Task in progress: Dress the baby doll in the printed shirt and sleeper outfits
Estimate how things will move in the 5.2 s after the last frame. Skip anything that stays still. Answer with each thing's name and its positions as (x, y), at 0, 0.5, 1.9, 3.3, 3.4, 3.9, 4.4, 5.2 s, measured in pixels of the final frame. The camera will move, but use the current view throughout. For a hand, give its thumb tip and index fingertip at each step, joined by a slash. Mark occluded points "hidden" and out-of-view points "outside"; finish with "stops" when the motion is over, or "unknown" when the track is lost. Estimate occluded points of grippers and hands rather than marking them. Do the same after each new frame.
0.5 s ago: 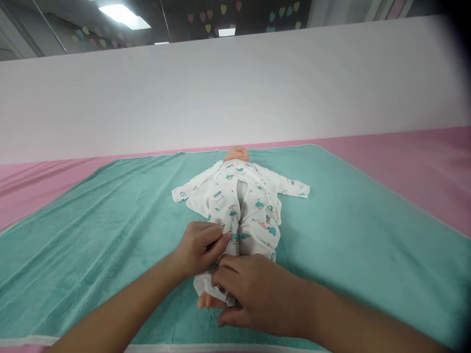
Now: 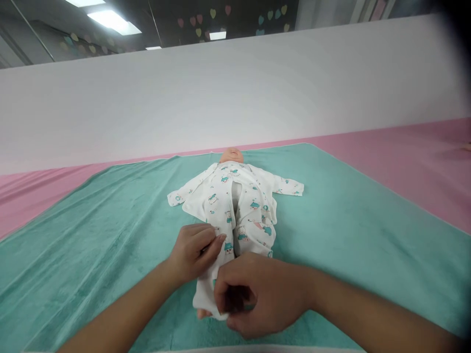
left hand: (221, 237)/(203, 254) (228, 244)/(233, 247) (209, 347)/outside (213, 227)/(218, 211) unknown
right hand: (236, 324)/(226, 321) (247, 229)/(237, 233) (260, 205)/(253, 202) unknown

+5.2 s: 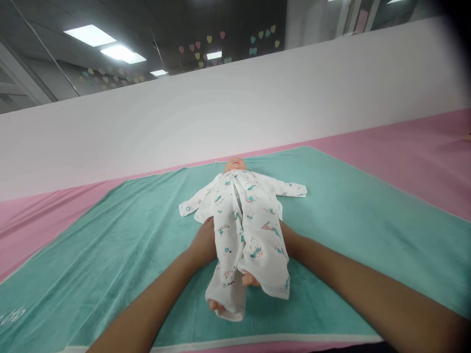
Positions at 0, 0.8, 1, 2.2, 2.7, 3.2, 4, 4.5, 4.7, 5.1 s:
white printed baby pants: (245, 236) (244, 237) (244, 237) (243, 238) (243, 237) (242, 234) (248, 251) stops
left hand: (232, 237)/(236, 228) (232, 238)/(236, 226) (232, 238)/(236, 225) (230, 237)/(236, 230) (229, 234)/(231, 230) (223, 229)/(224, 229) (204, 224)/(215, 226) (197, 215)/(202, 212) (194, 209)/(200, 204) (230, 232)/(241, 229)

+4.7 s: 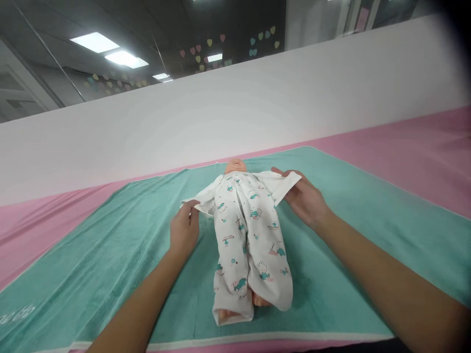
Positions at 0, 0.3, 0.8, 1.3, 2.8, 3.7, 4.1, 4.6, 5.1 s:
white printed baby shirt: (238, 183) (239, 188) (239, 190) (239, 190) (235, 196) stops
left hand: (195, 210)/(200, 204) (230, 232)/(241, 229) (219, 219)/(224, 218) (226, 228)/(229, 229) (222, 180)/(223, 180) (223, 173)/(226, 175) (227, 176)/(229, 175) (230, 175)/(236, 171) (230, 174)/(234, 170)
right hand: (289, 179)/(284, 178) (256, 221)/(242, 214) (255, 209)/(256, 192) (251, 218)/(240, 209) (237, 175)/(237, 176) (236, 170)/(238, 176) stops

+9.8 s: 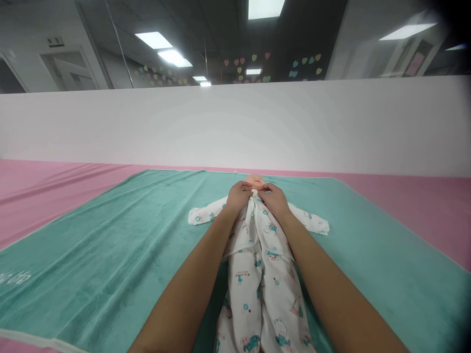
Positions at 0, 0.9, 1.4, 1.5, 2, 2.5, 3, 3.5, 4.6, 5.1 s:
left hand: (252, 194)/(252, 187) (250, 193)/(259, 190) (246, 193)/(254, 191) (246, 193)/(254, 191) (247, 193)/(252, 192) (252, 207)/(256, 201) (247, 204)/(248, 203) (251, 200)/(251, 205) (255, 204)/(258, 207) (253, 207)/(256, 204)
right hand: (261, 193)/(259, 191) (259, 193)/(258, 193) (261, 193)/(256, 195) (261, 193)/(256, 195) (260, 198)/(255, 195) (256, 209)/(260, 210) (260, 204)/(258, 204) (259, 205)/(257, 205) (257, 208)/(258, 206) (260, 210)/(260, 205)

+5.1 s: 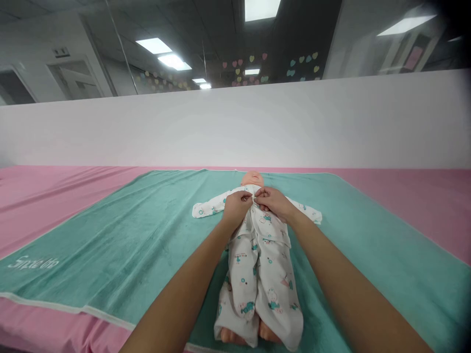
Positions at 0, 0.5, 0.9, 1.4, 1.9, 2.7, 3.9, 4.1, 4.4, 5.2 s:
white printed baby shirt: (254, 209) (254, 209) (254, 209) (253, 208) (253, 199) (251, 200) (255, 201) stops
left hand: (250, 199)/(253, 196) (250, 199)/(253, 199) (250, 198)/(253, 200) (248, 198)/(253, 194) (245, 217)/(250, 209) (247, 212)/(250, 213) (253, 211)/(254, 214) stops
right hand: (256, 201)/(256, 197) (257, 198)/(257, 201) (256, 199)/(255, 201) (257, 196)/(258, 200) (252, 217)/(258, 220) (252, 216)/(258, 218) (258, 213)/(256, 217) (258, 214)/(256, 218) (259, 214)/(257, 218) (257, 218)/(257, 218)

